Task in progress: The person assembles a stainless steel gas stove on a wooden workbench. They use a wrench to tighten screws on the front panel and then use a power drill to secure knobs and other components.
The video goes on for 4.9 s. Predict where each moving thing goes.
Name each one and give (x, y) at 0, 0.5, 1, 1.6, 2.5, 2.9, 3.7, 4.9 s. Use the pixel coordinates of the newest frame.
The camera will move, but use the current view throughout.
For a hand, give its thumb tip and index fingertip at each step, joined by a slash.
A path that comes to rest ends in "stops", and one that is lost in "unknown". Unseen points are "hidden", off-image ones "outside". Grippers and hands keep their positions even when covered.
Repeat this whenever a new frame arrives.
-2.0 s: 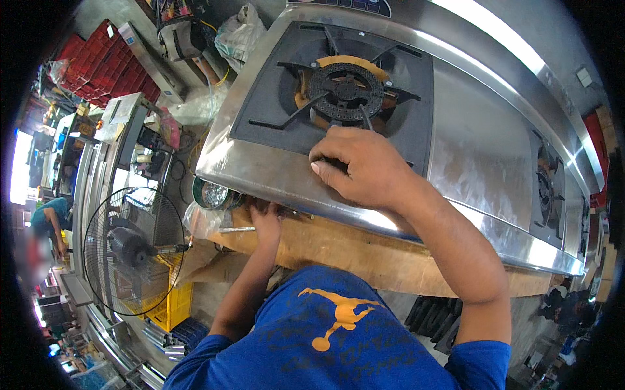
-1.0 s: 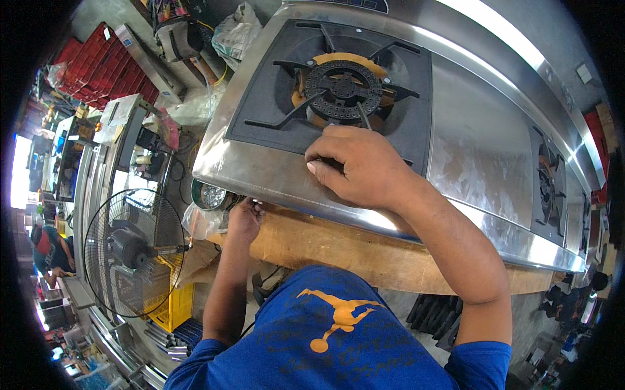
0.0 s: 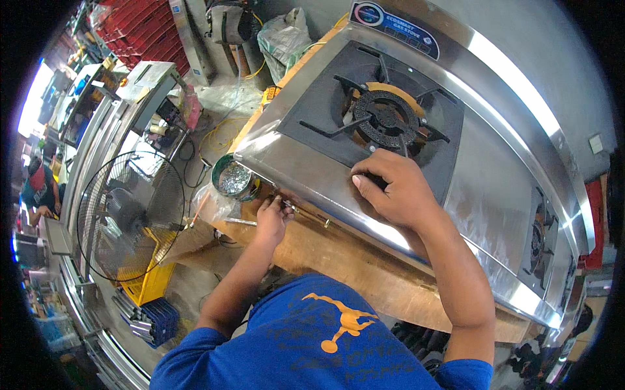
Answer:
silver combination wrench: (288, 207) (282, 201) (284, 209) (287, 205) (290, 206) (291, 206) (269, 224) (267, 228)
left hand: (278, 196)/(280, 194) (270, 193)/(275, 193) (281, 211)/(278, 208) (283, 210)/(272, 206) (277, 206)/(276, 205) (283, 215)/(280, 216) (261, 229)/(265, 228) (231, 223)/(217, 197)
right hand: (359, 181)/(359, 174) (351, 186)/(351, 179) (343, 197)/(345, 189) (341, 195)/(340, 187) (340, 199)/(340, 191) (340, 205)/(342, 198) (345, 213)/(345, 204) (350, 210)/(351, 201)

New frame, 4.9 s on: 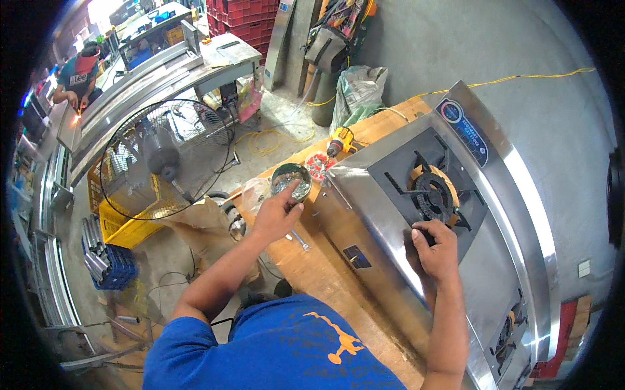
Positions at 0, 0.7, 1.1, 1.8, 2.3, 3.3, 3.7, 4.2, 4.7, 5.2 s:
clear plastic bag of screws: (256, 195) (256, 195) (258, 200) (264, 206) (264, 206) (263, 205) (264, 203) (265, 203) (264, 202) (267, 207)
left hand: (299, 209)/(296, 183) (269, 187)/(270, 177) (253, 209)/(258, 203) (263, 210)/(260, 207) (259, 211)/(255, 207) (255, 208)/(254, 207) (262, 206)/(261, 204) stops

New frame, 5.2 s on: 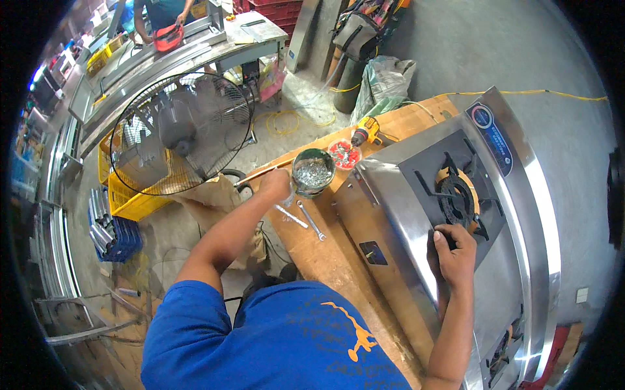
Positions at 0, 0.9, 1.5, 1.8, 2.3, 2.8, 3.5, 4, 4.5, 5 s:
left hand: (281, 188)/(280, 186) (279, 187)/(278, 182) (307, 212)/(309, 212) (326, 240)/(329, 235) (327, 234)/(328, 228) (330, 237)/(332, 229) (331, 235)/(335, 232) (331, 236)/(336, 226) (330, 235)/(331, 230) (332, 227)/(332, 224)
right hand: (438, 236)/(439, 230) (437, 232)/(439, 228) (441, 228)/(442, 223) (444, 225)/(445, 220) (447, 224)/(447, 219) stops

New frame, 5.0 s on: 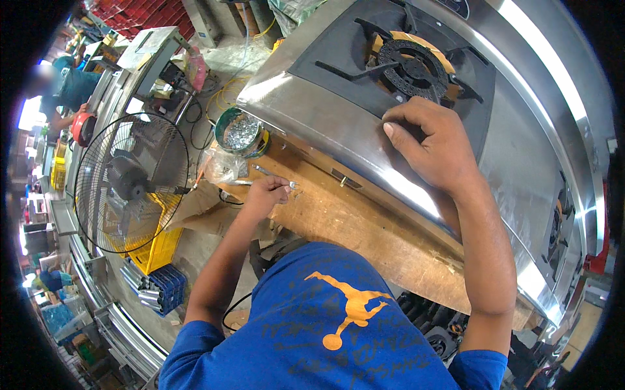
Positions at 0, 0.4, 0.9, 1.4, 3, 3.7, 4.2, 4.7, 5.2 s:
left hand: (287, 189)/(288, 184) (279, 184)/(281, 179) (288, 188)/(289, 184) (280, 192)/(282, 186) (214, 173)/(216, 169) (252, 186)/(249, 182) (252, 182)/(250, 173) (276, 272)/(282, 262) (331, 275)/(328, 270)
right hand: (393, 130)/(392, 122) (392, 132)/(393, 125) (393, 131)/(392, 124) (394, 133)/(392, 123) (389, 139)/(388, 131) (389, 135)/(389, 126) (445, 226)/(449, 220) (382, 220)/(398, 206) (385, 208)/(400, 178)

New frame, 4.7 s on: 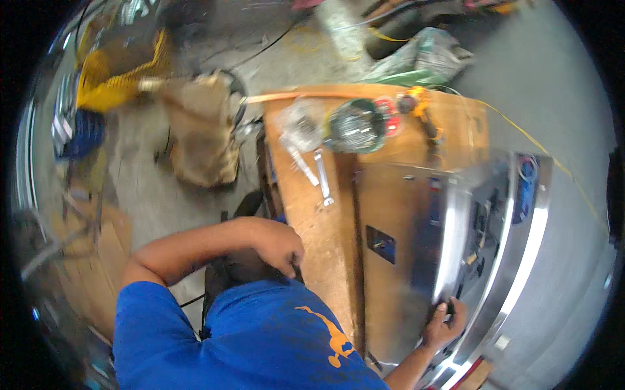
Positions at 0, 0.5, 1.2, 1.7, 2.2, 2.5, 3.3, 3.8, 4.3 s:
left hand: (290, 272)/(293, 261) (260, 267)/(259, 260) (288, 262)/(290, 259) (334, 209)/(333, 208) (336, 181)/(334, 179) (337, 179)/(335, 178) (339, 180)/(336, 178) stops
right hand: (445, 303)/(451, 299) (436, 292)/(450, 280) (430, 286)/(446, 275) (425, 261)/(437, 254) (430, 257)/(438, 254) stops

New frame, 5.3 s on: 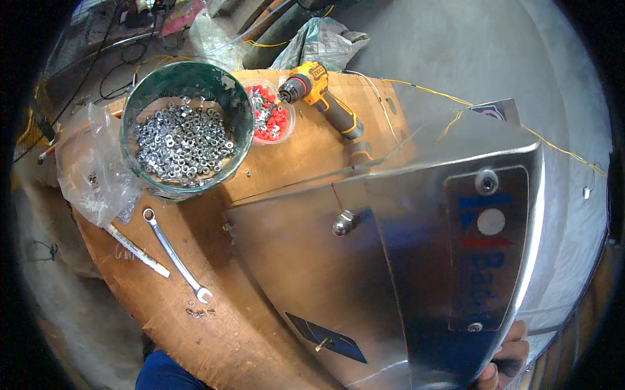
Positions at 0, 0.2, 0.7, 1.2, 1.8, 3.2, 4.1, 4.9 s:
chrome and black stove knob: hidden hidden (136, 376) hidden (523, 371) (406, 388) hidden hidden
chrome and black stove knob: hidden hidden (145, 381) hidden (511, 369) (517, 348) (512, 342) (514, 341)
left hand: (238, 232)/(229, 231) (235, 240)/(226, 239) (140, 388)/(131, 377) unknown
right hand: (481, 367)/(488, 353) (481, 372)/(491, 354) (560, 357)/(567, 342) unknown

